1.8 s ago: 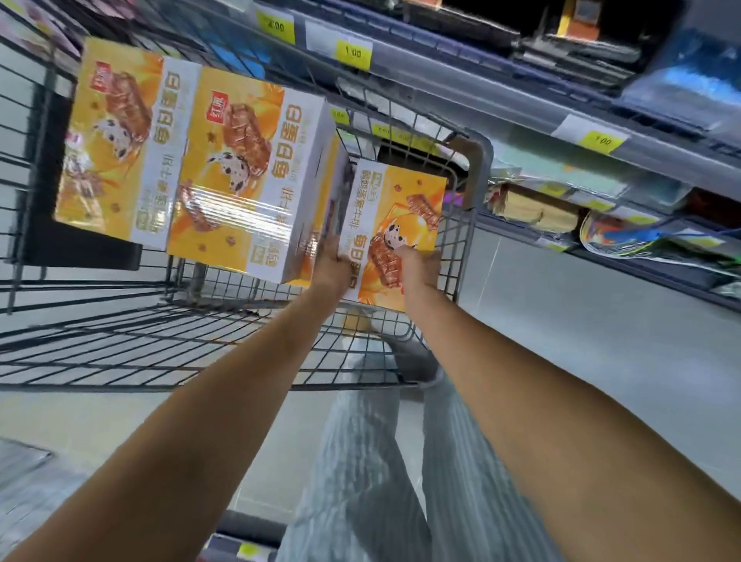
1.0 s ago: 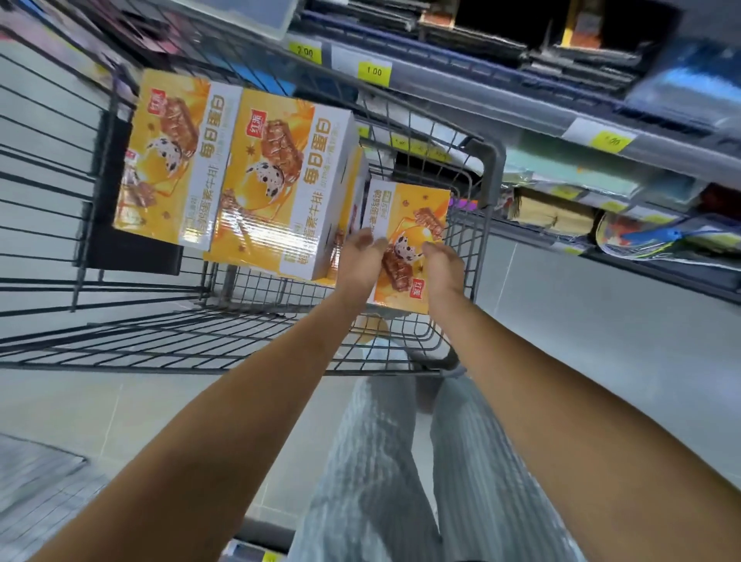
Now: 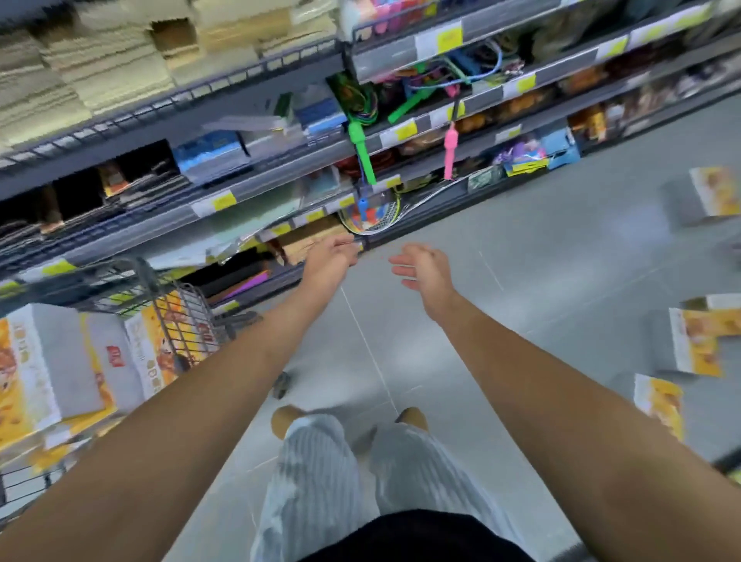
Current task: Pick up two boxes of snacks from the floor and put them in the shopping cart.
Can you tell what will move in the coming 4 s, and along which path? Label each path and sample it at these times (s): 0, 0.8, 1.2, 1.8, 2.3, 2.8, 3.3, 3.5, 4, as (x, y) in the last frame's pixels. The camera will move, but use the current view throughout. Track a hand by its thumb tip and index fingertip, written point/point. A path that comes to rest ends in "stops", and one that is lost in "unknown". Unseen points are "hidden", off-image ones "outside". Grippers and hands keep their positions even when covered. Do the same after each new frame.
yellow and white snack box: (660, 404) (660, 404) (660, 404) (660, 404) (660, 404) (663, 410) (661, 406) (672, 406) outside
left hand: (356, 245)/(356, 237) outside outside outside outside/(738, 408) (672, 411)/(641, 397) (666, 402)/(645, 392) (676, 400)/(656, 390) outside
right hand: (402, 249)/(398, 250) outside outside outside outside (692, 422)/(695, 431) (677, 419)/(678, 415) (689, 419)/(689, 415) outside

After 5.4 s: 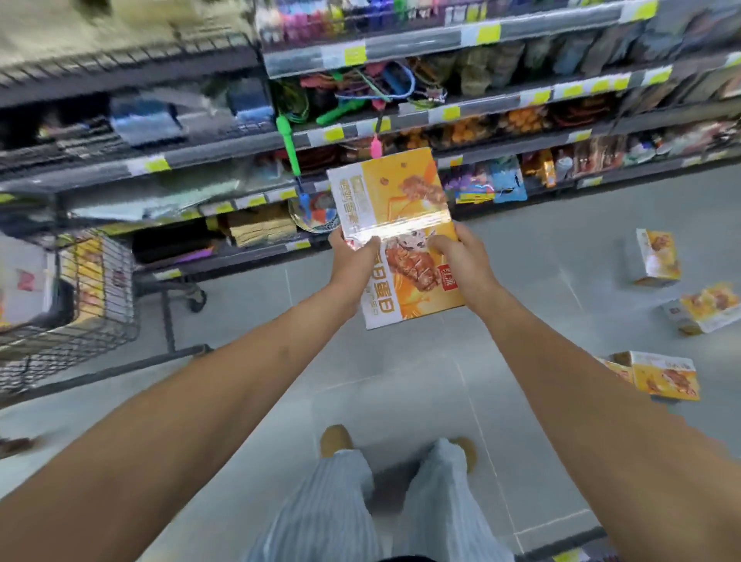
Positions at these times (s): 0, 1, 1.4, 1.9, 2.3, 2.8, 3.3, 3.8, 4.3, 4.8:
yellow and white snack box: (397, 236) outside outside outside (6, 255) (41, 265) (49, 267) (25, 265) stops
left hand: (374, 239)/(353, 229) outside outside outside outside outside/(7, 263) (9, 265)/(15, 265) outside (62, 198)/(64, 201) (317, 192)/(316, 191)
right hand: (432, 238)/(428, 228) (12, 148)/(14, 168) outside outside (41, 248)/(52, 248) (67, 263)/(77, 261) (70, 260)/(84, 260) (35, 264)/(58, 259) (101, 201)/(104, 207) (344, 210)/(343, 211)

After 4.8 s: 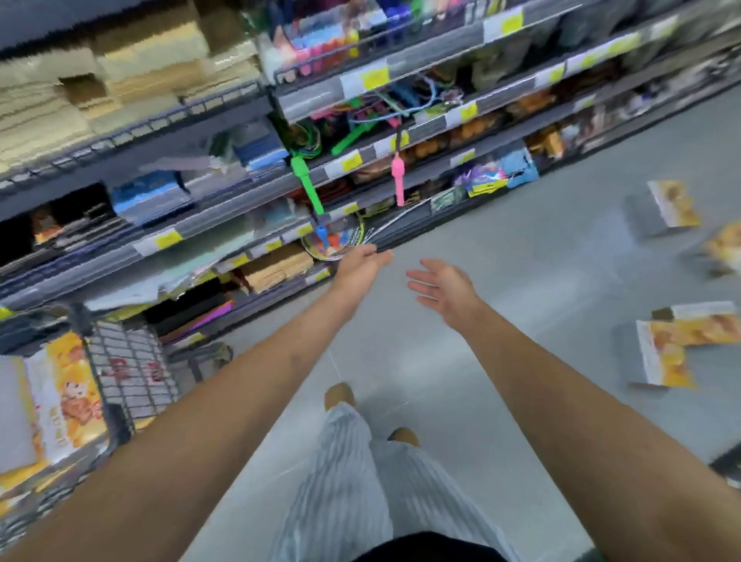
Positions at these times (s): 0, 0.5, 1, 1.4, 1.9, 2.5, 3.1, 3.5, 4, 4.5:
yellow and white snack box: (662, 353) (662, 353) (662, 353) (662, 353) (662, 353) (662, 353) (647, 343) (649, 342) (679, 325) outside
left hand: (393, 253)/(385, 248) (659, 231)/(637, 226) outside outside outside (687, 345)/(659, 347) (640, 338)/(631, 338) (645, 334)/(642, 340) (672, 323)/(664, 329) outside/(733, 264)
right hand: (423, 263)/(416, 261) (680, 264)/(672, 261) outside outside outside (711, 354)/(709, 361) (672, 351)/(661, 353) (659, 351)/(657, 348) (697, 327)/(693, 322) outside

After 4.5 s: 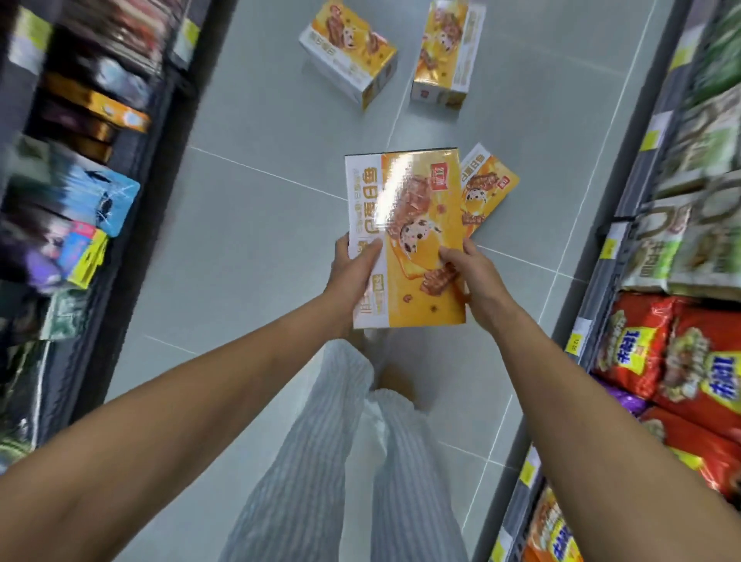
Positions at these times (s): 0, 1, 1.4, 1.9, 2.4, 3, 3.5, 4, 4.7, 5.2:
yellow and white snack box: (405, 239) outside hidden outside outside outside outside outside outside hidden
left hand: (382, 238)/(366, 238) outside outside outside outside outside outside outside outside outside
right hand: (437, 248)/(438, 229) outside outside outside outside outside outside outside outside outside

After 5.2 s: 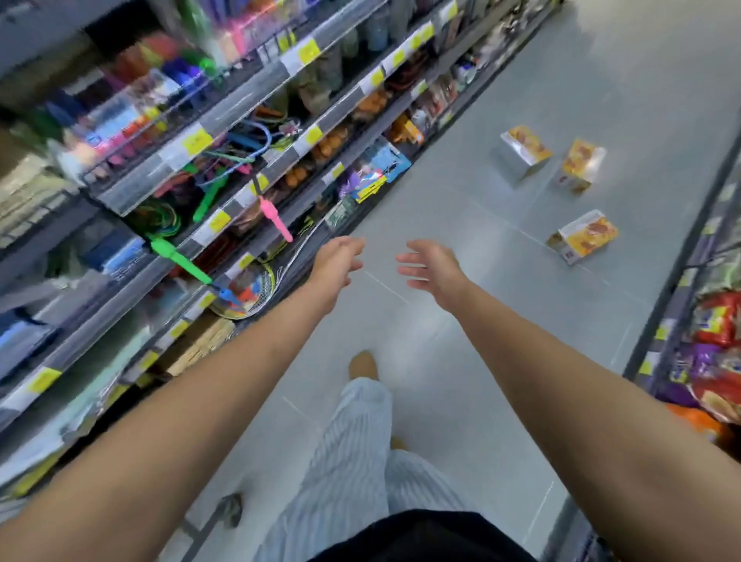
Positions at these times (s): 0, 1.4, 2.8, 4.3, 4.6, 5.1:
yellow and white snack box: (584, 236) (584, 236) (587, 236) (674, 124) (679, 93) (610, 73)
left hand: (363, 242)/(364, 242) (725, 108)/(699, 119) (578, 223)/(561, 223) (662, 111)/(643, 117) (667, 87)/(646, 92) (604, 69)/(569, 85)
right hand: (408, 245)/(404, 247) (740, 146)/(740, 142) (591, 238)/(593, 248) (692, 121)/(689, 133) (703, 87)/(689, 103) (638, 64)/(623, 75)

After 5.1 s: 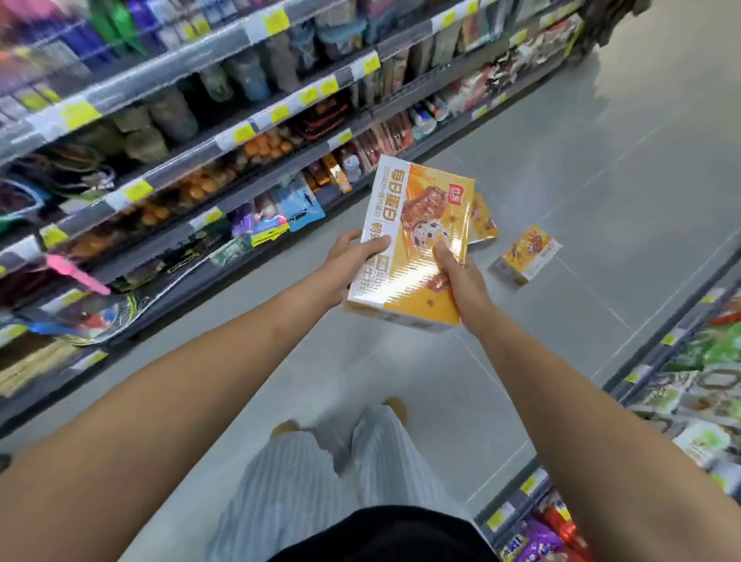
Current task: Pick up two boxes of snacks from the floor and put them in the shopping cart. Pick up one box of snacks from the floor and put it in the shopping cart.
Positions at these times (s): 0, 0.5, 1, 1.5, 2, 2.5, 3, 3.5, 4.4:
yellow and white snack box: (412, 241) (8, 403) outside outside outside outside outside outside outside
left hand: (392, 241)/(371, 237) (31, 382)/(69, 357) outside outside outside outside outside outside outside
right hand: (434, 246)/(430, 247) (97, 352)/(136, 339) outside outside outside outside outside outside outside

